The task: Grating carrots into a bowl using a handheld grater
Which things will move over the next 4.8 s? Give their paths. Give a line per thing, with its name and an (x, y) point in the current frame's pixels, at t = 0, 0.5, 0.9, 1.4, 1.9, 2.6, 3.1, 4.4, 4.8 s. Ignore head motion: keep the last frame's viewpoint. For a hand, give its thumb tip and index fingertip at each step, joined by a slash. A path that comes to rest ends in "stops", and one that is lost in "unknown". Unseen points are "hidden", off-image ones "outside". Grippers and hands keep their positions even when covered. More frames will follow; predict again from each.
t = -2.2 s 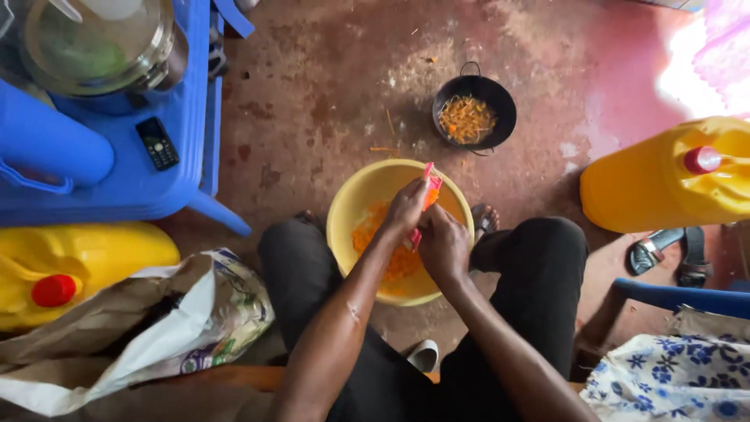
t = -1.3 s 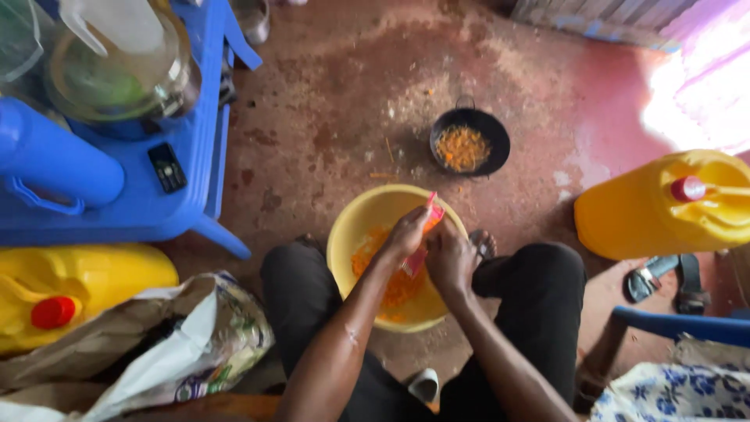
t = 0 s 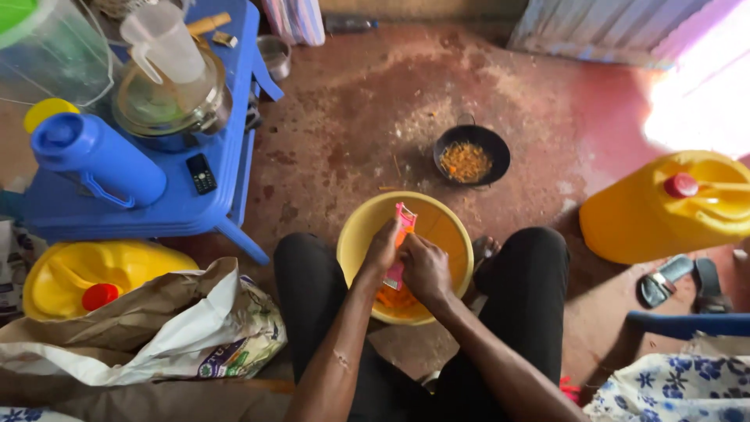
pink handheld grater: (400, 244) (401, 247) (399, 244) (392, 236) (396, 235) (395, 234) (392, 232) (372, 213) (377, 213)
small carrot stub: (404, 240) (407, 243) (404, 244) (398, 246) (399, 243) (458, 199) (499, 169) hidden hidden
left hand: (414, 257)/(409, 220) (398, 219)/(406, 219) (394, 217)/(402, 218) (393, 205)/(406, 226) (396, 204)/(405, 226) (389, 208)/(405, 228) (394, 210)/(396, 227) (370, 198)/(375, 204) (366, 193)/(385, 201)
right hand: (403, 250)/(405, 256) (408, 243)/(412, 246) (402, 249)/(407, 248) (396, 254)/(398, 247) (397, 257)/(400, 241) (441, 201)/(446, 204) (499, 167)/(507, 159) (390, 299)/(394, 298) (388, 270)/(395, 269)

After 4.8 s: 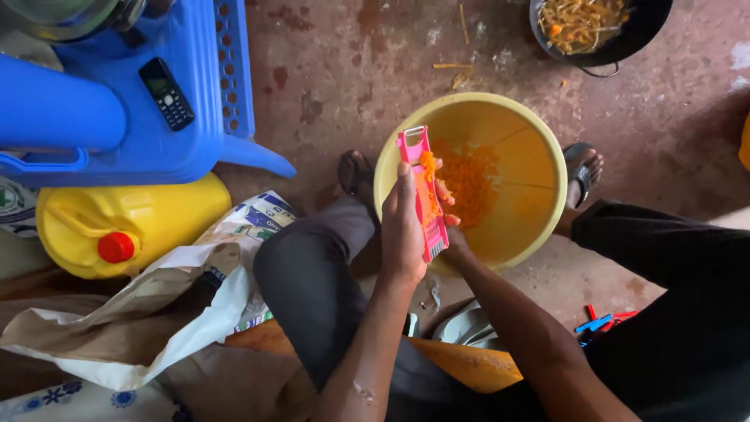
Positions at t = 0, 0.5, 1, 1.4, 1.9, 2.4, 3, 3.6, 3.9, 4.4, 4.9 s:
pink handheld grater: (424, 193) (429, 181) (427, 207) (459, 232) (460, 220) (463, 206) (465, 209) (463, 202) (472, 223) (469, 211) (465, 209)
long peeled carrot: hidden hidden (476, 180) (484, 242) (475, 226) (477, 220) (483, 218) (477, 216) (492, 207) (483, 216) (478, 223)
left hand: (406, 165)/(438, 164) (428, 166)/(429, 156) (420, 185)/(433, 180) (465, 204)/(469, 184) (461, 194)/(471, 177) (464, 183)/(472, 174) (472, 181)/(478, 172) (468, 185)/(476, 177) (480, 195)/(489, 189) (477, 182)/(484, 170) (478, 181)/(484, 171)
right hand: (432, 202)/(441, 198) (421, 217)/(434, 217) (474, 185)/(477, 181) (471, 247)/(475, 228) (464, 232)/(473, 226) (468, 231)/(473, 224) (471, 225)/(480, 221) (468, 217)/(476, 222) (484, 205)/(494, 206) (478, 216)/(485, 218) (471, 224)/(480, 225)

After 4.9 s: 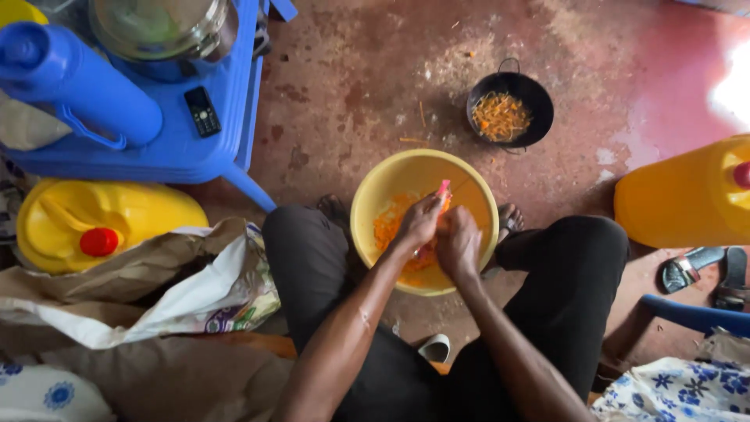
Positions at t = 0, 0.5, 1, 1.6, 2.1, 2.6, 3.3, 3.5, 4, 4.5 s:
pink handheld grater: (434, 218) (434, 219) (435, 219) (434, 222) (437, 214) (437, 212) (444, 216) (439, 220) (435, 203) (434, 200)
long peeled carrot: (444, 223) (444, 221) (446, 220) (441, 226) (444, 225) (445, 224) (452, 225) (451, 216) (452, 207) (447, 215)
left hand: (444, 193)/(447, 191) (440, 195)/(446, 194) (443, 195)/(447, 193) (441, 197)/(446, 196) (445, 194)/(448, 190) (449, 196)/(452, 194) (455, 199)/(457, 195) (452, 195)/(454, 192) (442, 175)/(448, 175) (439, 173)/(445, 170)
right hand: (439, 223)/(446, 224) (436, 225)/(445, 224) (438, 225)/(445, 225) (436, 229)/(441, 228) (443, 226)/(447, 226) (446, 227)/(448, 225) (446, 224)/(454, 224) (444, 223)/(450, 221) (450, 209)/(451, 202) (436, 217)/(445, 205)

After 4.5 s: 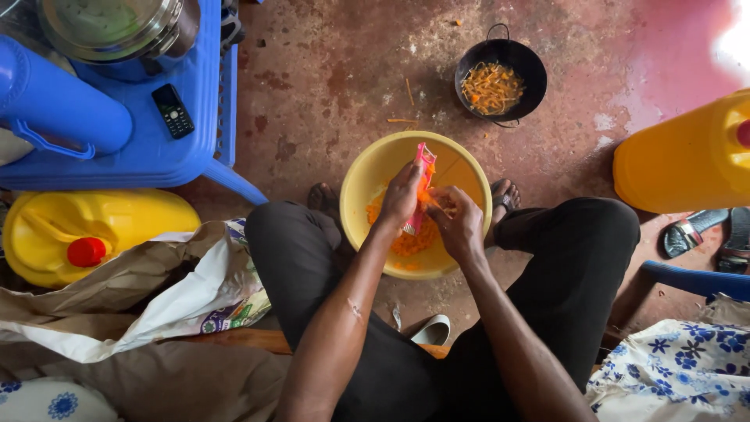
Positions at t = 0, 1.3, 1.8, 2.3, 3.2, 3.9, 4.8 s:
left hand: (422, 159)/(430, 155) (427, 170)/(433, 163) (429, 168)/(432, 161) (430, 170)/(433, 164) (430, 169)/(431, 165) (432, 174)/(435, 170) (440, 172)/(442, 168)
right hand: (423, 206)/(432, 192) (427, 212)/(431, 204) (428, 205)/(432, 201) (432, 205)/(433, 201) (430, 205)/(433, 204) (436, 207)/(437, 208) (442, 204)/(445, 206)

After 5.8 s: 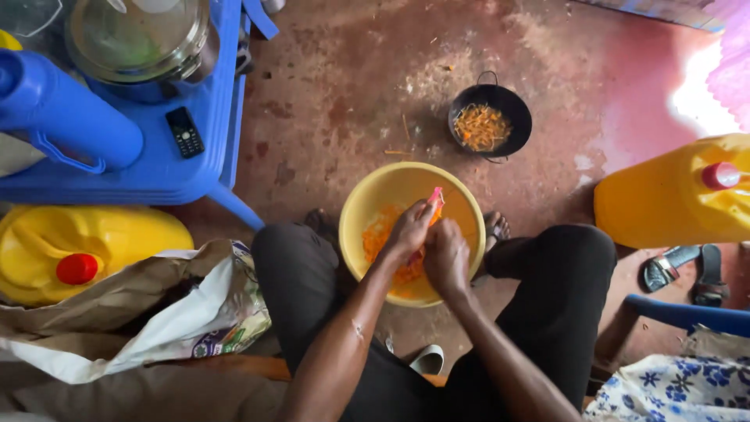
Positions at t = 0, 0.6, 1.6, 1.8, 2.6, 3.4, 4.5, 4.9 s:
long peeled carrot: (435, 230) (449, 219) (447, 221) (441, 226) (446, 219) (447, 225) (447, 221) (452, 216)
left hand: (440, 203)/(444, 204) (434, 192)/(445, 187) (438, 200)/(445, 197) (435, 197)/(440, 196) (441, 201)/(447, 201) stops
right hand: (435, 234)/(438, 236) (442, 227)/(448, 207) (441, 229)/(444, 222) (435, 232)/(437, 224) (443, 232)/(447, 228) (439, 229)/(444, 226) (435, 223)/(442, 215) (442, 222)/(447, 209)

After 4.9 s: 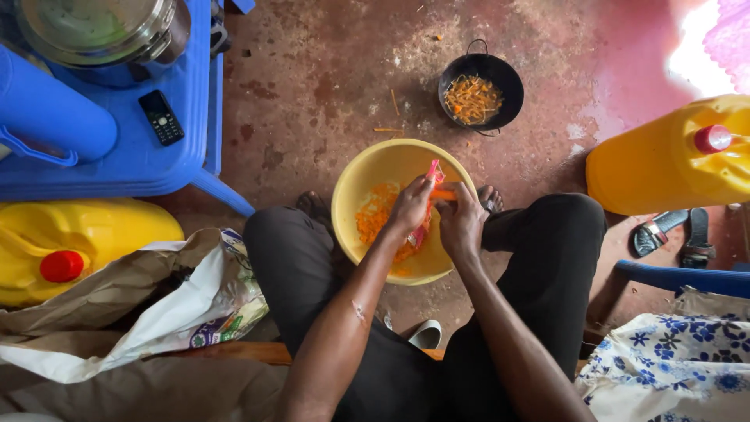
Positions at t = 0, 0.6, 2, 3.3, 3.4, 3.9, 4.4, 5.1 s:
pink handheld grater: (427, 204) (425, 200) (431, 205) (422, 184) (419, 187) (421, 189) (424, 184) (430, 191)
long peeled carrot: (444, 195) (439, 201) (445, 203) (436, 181) (431, 197) (430, 204) (442, 188) (443, 193)
left hand: (433, 177)/(439, 175) (431, 179)/(435, 174) (438, 177)/(444, 177) (425, 156)/(433, 152) (425, 157)/(433, 153) (427, 161)/(434, 160) (426, 155)/(434, 152) (433, 164)/(439, 158)
right hand: (434, 201)/(439, 188) (432, 210)/(436, 205) (437, 206)/(445, 199) (430, 187)/(434, 177) (428, 195)/(432, 184) (426, 204)/(429, 194) (446, 186)/(441, 176) (435, 194)/(440, 191)

